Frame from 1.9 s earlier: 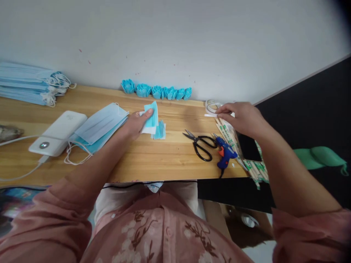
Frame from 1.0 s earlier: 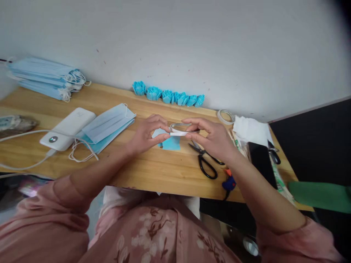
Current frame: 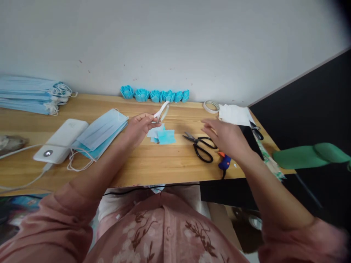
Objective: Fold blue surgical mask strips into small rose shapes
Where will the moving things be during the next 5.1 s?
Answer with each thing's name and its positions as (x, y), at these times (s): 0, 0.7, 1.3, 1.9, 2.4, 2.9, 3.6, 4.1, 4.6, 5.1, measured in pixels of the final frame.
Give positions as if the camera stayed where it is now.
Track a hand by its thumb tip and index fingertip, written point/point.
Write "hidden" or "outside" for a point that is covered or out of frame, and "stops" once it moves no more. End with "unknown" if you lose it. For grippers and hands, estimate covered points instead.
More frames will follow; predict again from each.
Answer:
white tape roll: (162, 112) (160, 109) (164, 111) (166, 113) (167, 112) (163, 112) (166, 114) (168, 115) stops
large black scissors: (200, 145) (200, 135) (178, 132) (175, 131) (178, 130) (176, 151) (186, 138) stops
left hand: (156, 117)/(155, 122) (154, 115)/(155, 120) (158, 118)/(159, 123) (160, 120)/(160, 125) (163, 124)/(164, 123) (159, 120)/(155, 118) (160, 122)/(159, 120) (161, 124)/(160, 121) (162, 125)/(160, 123) (163, 126)/(162, 124)
right hand: (202, 129)/(199, 123) (195, 138)/(188, 133) (174, 133)/(170, 135) (170, 130)/(171, 134) (172, 128)/(172, 133) (168, 160)/(158, 150) (180, 137)/(174, 141) (179, 133)/(172, 139) (177, 131)/(171, 138) (177, 131)/(171, 138)

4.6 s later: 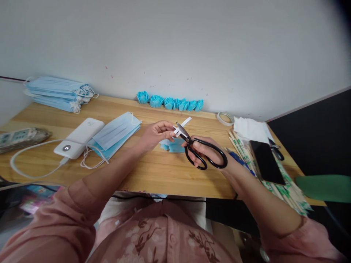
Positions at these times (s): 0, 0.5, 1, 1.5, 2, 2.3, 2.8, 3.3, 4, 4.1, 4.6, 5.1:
white tape roll: (183, 124) (184, 124) (177, 122) (179, 123) (180, 123) (182, 123) (182, 123) (182, 123) (184, 124) (185, 125) (180, 123) (181, 123)
large black scissors: (199, 148) (199, 149) (189, 173) (200, 156) (199, 154) (198, 152) (201, 152) (202, 152) (202, 154) (202, 154) (205, 163) (202, 156)
right hand: (192, 142)/(183, 148) (192, 142)/(183, 148) (183, 187)/(174, 170) (193, 153)/(186, 155) (192, 151)/(184, 153) (191, 150)/(183, 152) (198, 146)/(184, 151) (198, 146)/(186, 152) (194, 147)/(187, 155) (190, 150)/(188, 157) (208, 172)/(186, 161) (196, 151)/(187, 156)

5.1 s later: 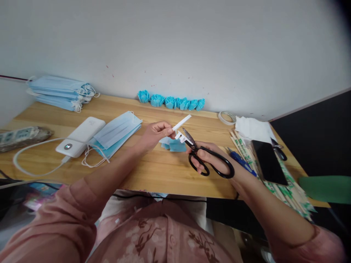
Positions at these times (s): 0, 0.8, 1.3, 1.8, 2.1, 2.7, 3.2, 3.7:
white tape roll: (182, 123) (182, 124) (182, 124) (183, 122) (183, 121) (184, 121) (195, 121) (217, 140)
large black scissors: (203, 156) (202, 156) (200, 155) (199, 153) (199, 153) (202, 154) (235, 165) (247, 170)
left hand: (173, 129)/(172, 135) (172, 129)/(172, 135) (173, 131)/(170, 134) (174, 131)/(170, 135) (174, 132)/(170, 135) (176, 134)/(176, 133) (187, 129)/(185, 130) (212, 140)/(220, 134)
right hand: (196, 151)/(188, 155) (195, 152)/(187, 157) (191, 151)/(186, 157) (190, 148)/(185, 154) (189, 147)/(186, 154) (191, 149)/(191, 158) (230, 162)/(217, 152) (266, 167)/(238, 161)

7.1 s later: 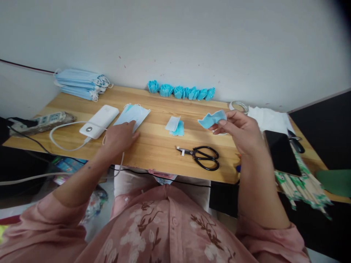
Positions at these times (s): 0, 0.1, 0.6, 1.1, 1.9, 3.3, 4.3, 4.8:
blue mask piece: (212, 120) (211, 118) (271, 103) (194, 121) (186, 121) (194, 105) (191, 96) (190, 95)
left hand: (136, 131)/(133, 127) (132, 129)/(134, 123) (150, 129)/(151, 118) (179, 117)/(183, 113) (176, 114)/(182, 112) (182, 121)/(185, 121) (166, 107)/(172, 103) (151, 91)/(147, 84)
right hand: (217, 120)/(221, 121) (215, 120)/(218, 120) (258, 110)/(265, 111) (205, 123)/(204, 125) (197, 121)/(198, 124) (197, 113)/(199, 118) (192, 101)/(194, 105) (190, 102)/(192, 105)

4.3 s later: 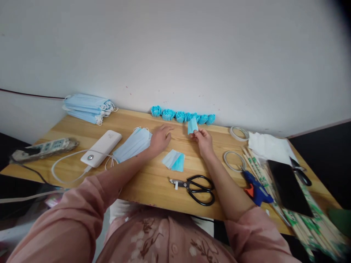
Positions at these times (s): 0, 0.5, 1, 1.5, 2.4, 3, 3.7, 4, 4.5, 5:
blue mask piece: (192, 126) (192, 125) (191, 124) (190, 124) (189, 127) (188, 126) (188, 126) (188, 126) (186, 129) (183, 131)
left hand: (168, 133)/(174, 129) (154, 116)/(150, 109) (156, 116)/(156, 113) unknown
right hand: (193, 130)/(195, 132) (192, 130)/(193, 132) (192, 130)/(193, 132) (191, 130)/(193, 133) (189, 132)/(190, 135) (189, 132)/(190, 135) (189, 132)/(189, 135) (189, 132)/(190, 135) (186, 135)/(187, 138) (185, 137)/(185, 139)

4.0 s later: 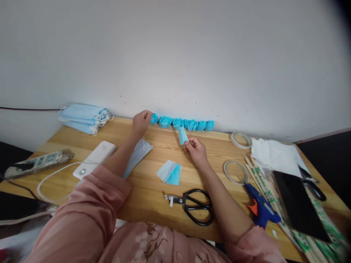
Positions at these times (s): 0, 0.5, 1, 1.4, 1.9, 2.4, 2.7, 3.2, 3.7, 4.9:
blue mask piece: (183, 136) (181, 140) (177, 141) (179, 144) (177, 144) (177, 144) (177, 144) (176, 143) (176, 143) (175, 148)
left hand: (150, 115)/(152, 117) (170, 129)/(173, 129) (175, 123)/(175, 120) (177, 126)/(179, 124) (174, 129)/(177, 128) (170, 132)/(174, 130) (171, 132)/(173, 131) (169, 133)/(172, 133) (170, 130)/(170, 133) (161, 147)/(164, 150)
right hand: (184, 141)/(186, 144) (181, 145)/(183, 147) (180, 147)/(181, 148) (180, 147)/(181, 148) (180, 147)/(181, 148) (180, 147)/(181, 147) (180, 147)/(181, 148) (180, 146)/(181, 148) (180, 146)/(181, 147) (197, 138)/(193, 132)

